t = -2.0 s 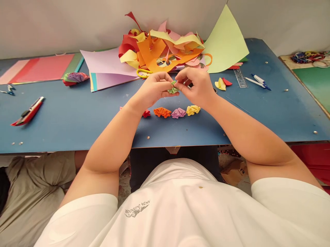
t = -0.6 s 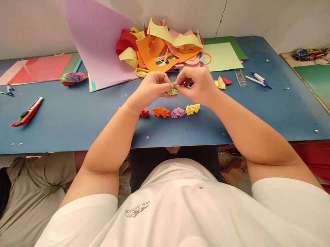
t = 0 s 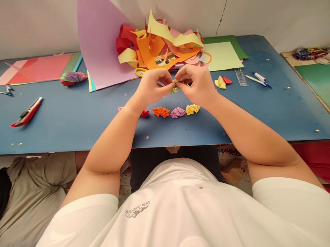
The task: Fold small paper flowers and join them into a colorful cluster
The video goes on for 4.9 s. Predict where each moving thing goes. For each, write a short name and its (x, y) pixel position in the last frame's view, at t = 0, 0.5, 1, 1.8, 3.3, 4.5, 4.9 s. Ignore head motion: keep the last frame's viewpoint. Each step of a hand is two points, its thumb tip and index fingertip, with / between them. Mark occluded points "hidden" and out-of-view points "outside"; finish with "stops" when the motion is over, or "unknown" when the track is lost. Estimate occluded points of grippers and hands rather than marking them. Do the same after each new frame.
green folded paper flower: (175, 88) (175, 87) (173, 88) (174, 83) (175, 86) (175, 82) (173, 80)
left hand: (179, 88)/(169, 85) (178, 86)/(172, 83) (181, 80)/(169, 83) (179, 72)/(172, 79) (181, 80)/(173, 84) (180, 76)/(172, 78) (176, 72)/(169, 75)
right hand: (168, 84)/(172, 81) (169, 82)/(175, 76) (169, 82)/(172, 79) (175, 79)/(174, 82) (178, 83)/(173, 87) (174, 78)/(174, 78) (171, 80)/(169, 79)

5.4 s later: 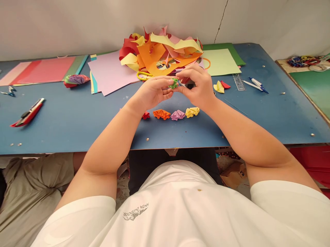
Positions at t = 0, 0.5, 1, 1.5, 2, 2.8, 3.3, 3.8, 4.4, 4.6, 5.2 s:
green folded paper flower: (175, 83) (176, 83) (172, 81) (171, 81) (171, 80) (169, 80) (170, 83) (171, 84) (173, 91) stops
left hand: (177, 80)/(175, 82) (177, 80)/(177, 82) (180, 88)/(177, 81) (175, 89)/(173, 83) (175, 86)/(171, 83) (175, 86)/(167, 82) (180, 85)/(174, 82) (178, 84)/(170, 84) (179, 92)/(169, 88) (180, 88)/(169, 88) (181, 81)/(173, 89)
right hand: (168, 90)/(172, 81) (171, 88)/(175, 85) (174, 82)/(172, 82) (170, 87)/(173, 81) (170, 86)/(172, 79) (171, 85)/(177, 79) (173, 88)/(177, 80) (170, 84)/(176, 81) (171, 86)/(171, 85) (171, 85)/(170, 84) (175, 85)/(174, 87)

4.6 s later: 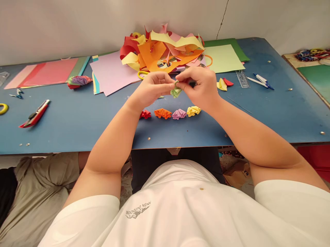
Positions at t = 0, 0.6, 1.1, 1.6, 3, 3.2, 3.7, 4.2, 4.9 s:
green folded paper flower: (176, 91) (175, 90) (172, 91) (174, 89) (175, 87) (173, 84) (174, 81) (175, 80) (176, 78)
left hand: (181, 87)/(170, 86) (182, 79)/(174, 88) (180, 84)/(172, 89) (180, 81)/(173, 86) (179, 81)/(173, 83) (177, 78)/(173, 79) (175, 83)/(176, 81) (173, 83)/(177, 81) (176, 81)/(177, 80)
right hand: (172, 84)/(171, 82) (176, 83)/(175, 85) (173, 86)/(168, 84) (171, 83)/(175, 84) (173, 81)/(172, 82) (173, 82)/(172, 80) (170, 83)/(173, 80) (170, 82)/(174, 80) (172, 85)/(172, 75)

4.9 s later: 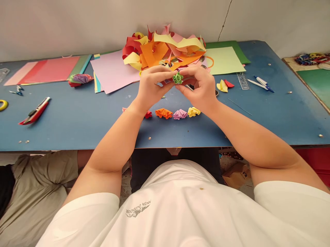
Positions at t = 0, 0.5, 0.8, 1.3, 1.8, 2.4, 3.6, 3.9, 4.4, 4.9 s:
green folded paper flower: (178, 78) (179, 80) (180, 80) (188, 74) (201, 100) (201, 103) stops
green folded paper petals: hidden hidden hidden hidden hidden (157, 94) (174, 82) (178, 83) (176, 84) (177, 76)
left hand: (178, 81)/(178, 80) (178, 78)/(184, 78) (178, 78)/(186, 78) (178, 88)/(185, 76) (178, 90)/(178, 88) (152, 95)/(151, 91) (162, 83)/(160, 85) (159, 95)/(161, 88) (163, 88)/(169, 90) (179, 74)/(175, 76)
right hand: (174, 85)/(174, 75) (172, 83)/(175, 80) (171, 84)/(175, 81) (182, 84)/(180, 79) (200, 105)/(200, 103) (201, 96)/(201, 94) (169, 85)/(174, 83) (175, 87)/(175, 84) (169, 85)/(177, 84) (172, 78)/(176, 78)

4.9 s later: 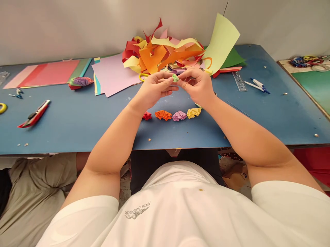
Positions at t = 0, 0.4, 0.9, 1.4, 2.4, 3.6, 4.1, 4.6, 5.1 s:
left hand: (178, 77)/(174, 79) (179, 81)/(175, 81) (184, 85)/(181, 83) (181, 84)/(181, 77) (173, 84)/(172, 78) (175, 86)/(171, 80) (175, 88)/(172, 80) (175, 92)/(174, 80) (176, 83)/(172, 80)
right hand: (171, 80)/(174, 81) (172, 85)/(174, 84) (168, 91)/(180, 85) (179, 89)/(187, 80) (177, 80)/(175, 81) (168, 84)/(177, 83) (170, 83)/(174, 84) (169, 85)/(177, 84) (171, 85)/(171, 87)

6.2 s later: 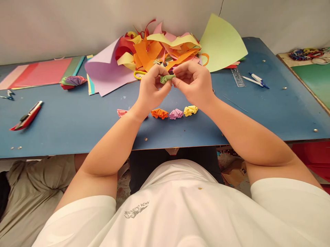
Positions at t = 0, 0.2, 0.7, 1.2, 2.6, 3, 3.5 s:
green folded paper petals: (167, 79) (167, 78) (168, 80) (171, 82) (170, 93) (169, 87) (173, 84)
left hand: (175, 81)/(166, 81) (173, 83)/(167, 80) (172, 83)/(167, 80) (172, 82)/(169, 81) (173, 91)/(169, 89) (171, 83)/(167, 85) (174, 80)/(168, 84)
right hand: (164, 80)/(169, 76) (169, 79)/(170, 76) (173, 78)/(169, 81) (170, 81)/(167, 80) (167, 94)/(169, 93) (163, 89)/(169, 83) (164, 89)/(173, 87)

